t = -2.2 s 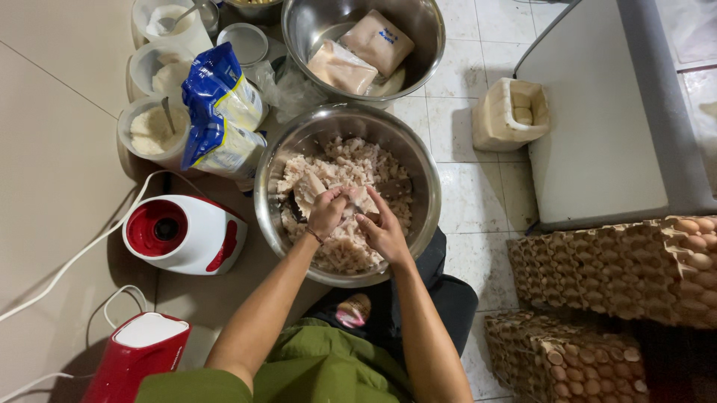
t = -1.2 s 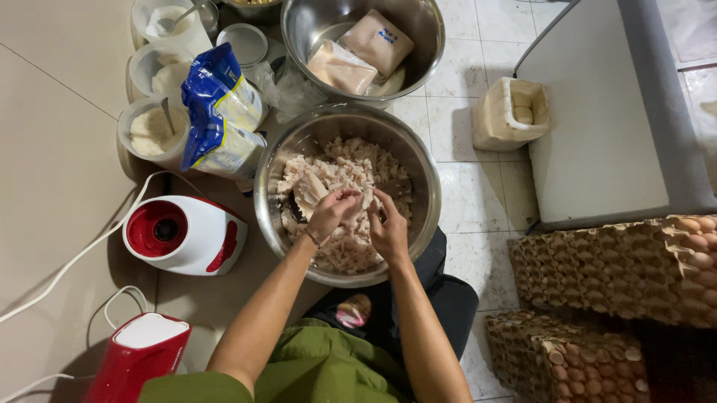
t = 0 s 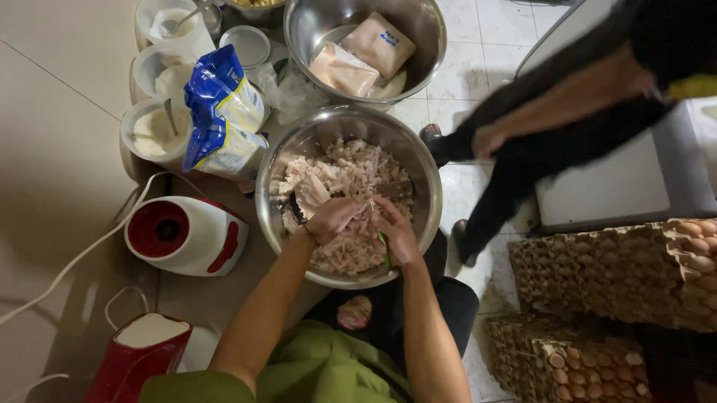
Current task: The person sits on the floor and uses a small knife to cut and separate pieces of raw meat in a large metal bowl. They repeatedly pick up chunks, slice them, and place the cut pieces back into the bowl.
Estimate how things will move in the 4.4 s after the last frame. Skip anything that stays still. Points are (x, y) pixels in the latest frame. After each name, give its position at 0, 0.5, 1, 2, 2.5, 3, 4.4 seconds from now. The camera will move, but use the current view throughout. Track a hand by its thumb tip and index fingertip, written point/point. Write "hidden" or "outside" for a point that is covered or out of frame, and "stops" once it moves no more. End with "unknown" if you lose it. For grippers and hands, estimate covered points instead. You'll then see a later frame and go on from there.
small green-handled knife: (381, 235) (378, 233) (377, 233) (373, 227) (371, 222) (367, 219) (380, 211)
pale raw meat chunk: (356, 219) (356, 219) (356, 218) (360, 212) (357, 212) (358, 207) (348, 206)
left hand: (361, 201)/(359, 212) (365, 199)/(360, 208) (362, 200)/(358, 208) (367, 198)/(365, 203) (362, 199)/(365, 204) (351, 192)/(358, 192) (354, 192)/(353, 191)
right hand: (373, 213)/(367, 195) (372, 214)/(371, 202) (370, 216)/(368, 201) (370, 212)/(375, 199) (370, 210)/(371, 201) (359, 218)/(366, 188) (373, 210)/(378, 186)

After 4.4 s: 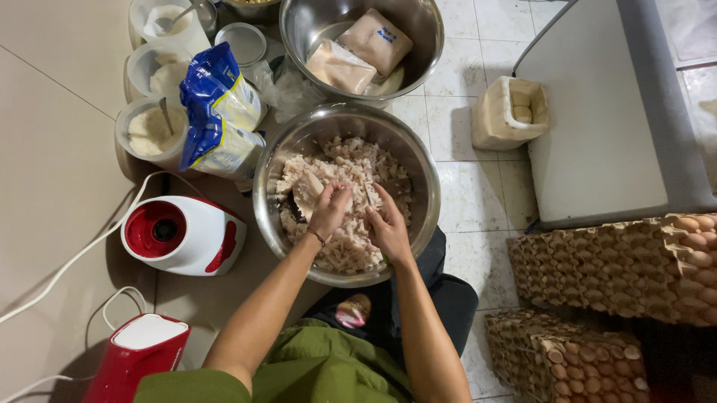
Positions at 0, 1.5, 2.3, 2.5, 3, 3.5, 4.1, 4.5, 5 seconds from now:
small green-handled knife: (378, 209) (372, 202) (369, 211) (370, 209) (367, 214) (361, 207) (376, 210) (358, 214) (359, 214)
left hand: (351, 190)/(351, 189) (350, 186)/(353, 193) (360, 197)/(363, 202) (359, 195)/(358, 202) (358, 195)/(358, 197) (355, 198)/(355, 202) (348, 185)/(354, 191) stops
right hand: (371, 208)/(375, 184) (371, 206)/(372, 186) (366, 208)/(367, 190) (369, 207)/(366, 196) (370, 209)/(374, 184) (363, 211)/(363, 197) (372, 204)/(373, 199) (357, 217)/(362, 188) (357, 217)/(363, 189)

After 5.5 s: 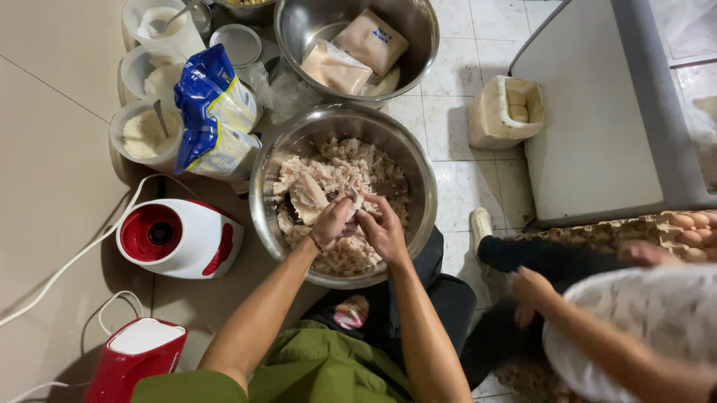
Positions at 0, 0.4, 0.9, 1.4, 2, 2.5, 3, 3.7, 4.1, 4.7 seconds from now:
left hand: (357, 199)/(358, 199) (351, 190)/(352, 195) (347, 192)/(352, 196) (348, 197)/(354, 203) (346, 189)/(350, 192) (356, 197)/(360, 206) (346, 192)/(349, 201) (351, 198)/(355, 204) (359, 196)/(363, 205) (345, 185)/(356, 213)
right hand: (361, 213)/(361, 197) (366, 206)/(373, 196) (353, 219)/(359, 188) (358, 214)/(359, 196) (356, 218)/(360, 189) (363, 212)/(363, 197) (365, 207)/(371, 205) (359, 213)/(359, 196) (370, 207)/(372, 198) (367, 206)/(372, 187)

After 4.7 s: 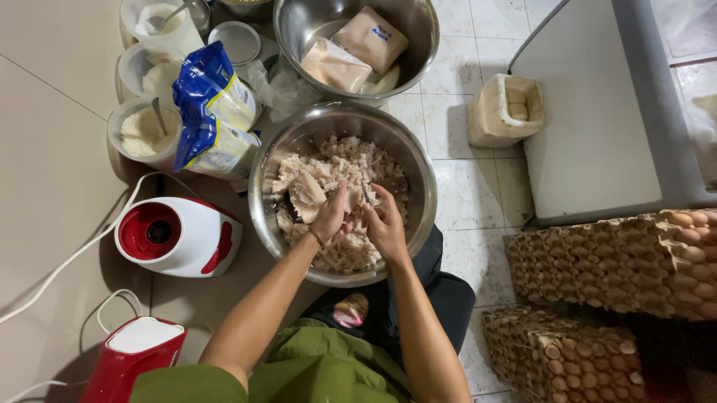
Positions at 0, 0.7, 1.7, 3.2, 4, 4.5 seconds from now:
small green-handled knife: (369, 201) (358, 205) (354, 212) (381, 208) (367, 201) (359, 204)
left hand: (345, 182)/(355, 211) (349, 192)/(349, 203) (349, 188)/(347, 196) (355, 194)/(356, 199) (362, 202)/(362, 210) (357, 201)/(360, 210)
right hand: (367, 204)/(372, 185) (358, 210)/(359, 195) (353, 216)/(362, 184) (369, 206)/(379, 182) (367, 207)/(367, 201) (362, 212)/(361, 195)

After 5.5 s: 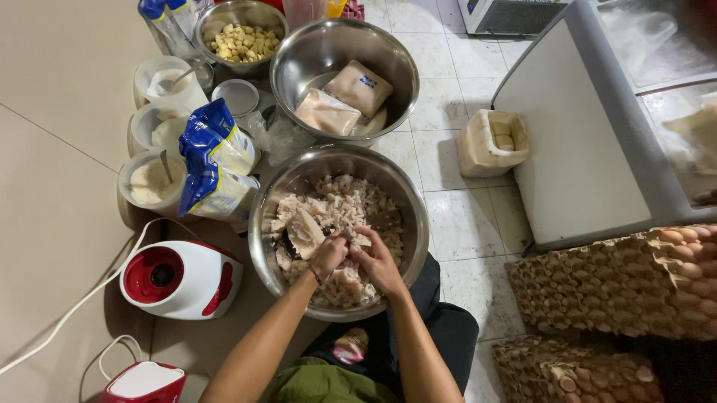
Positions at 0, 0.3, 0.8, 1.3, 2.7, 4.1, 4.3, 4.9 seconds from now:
pale raw meat chunk: hidden hidden hidden hidden (326, 223) (341, 235) (340, 235) (349, 241)
left hand: (351, 232)/(354, 242) (353, 239)/(355, 251) (349, 225)/(357, 246) (361, 248)/(358, 244) (331, 214)/(332, 225) (349, 223)/(354, 243) (347, 227)/(353, 241) (353, 232)/(358, 246)
right hand: (354, 248)/(354, 232) (357, 244)/(359, 232) (359, 250)/(373, 213) (360, 262)/(375, 216) (355, 245)/(360, 229) (348, 249)/(348, 221) (350, 247)/(347, 222) (356, 242)/(356, 232)

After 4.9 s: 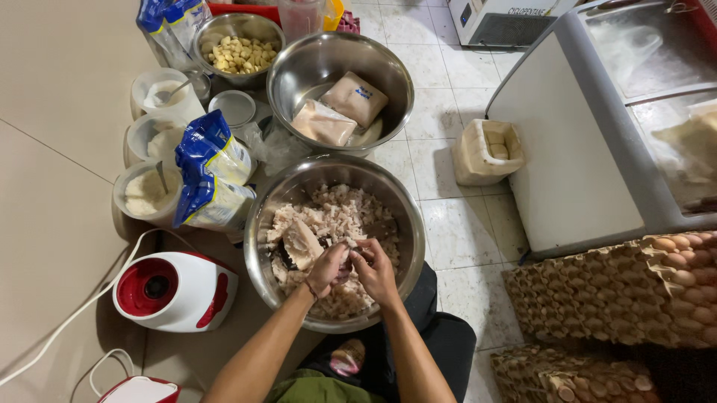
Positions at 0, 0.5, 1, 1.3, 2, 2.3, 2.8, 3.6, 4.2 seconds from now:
left hand: (350, 240)/(355, 255) (347, 234)/(360, 244) (341, 233)/(340, 239) (333, 237)/(340, 238) (344, 237)/(342, 250) (340, 231)/(339, 247) (345, 241)/(342, 253) (342, 232)/(338, 249) (350, 235)/(342, 256)
right hand: (354, 251)/(353, 241) (358, 250)/(371, 232) (355, 254)/(360, 228) (346, 258)/(350, 229) (356, 249)/(355, 238) (358, 248)/(361, 233) (346, 258)/(347, 233) (355, 250)/(358, 233) (353, 251)/(350, 239)

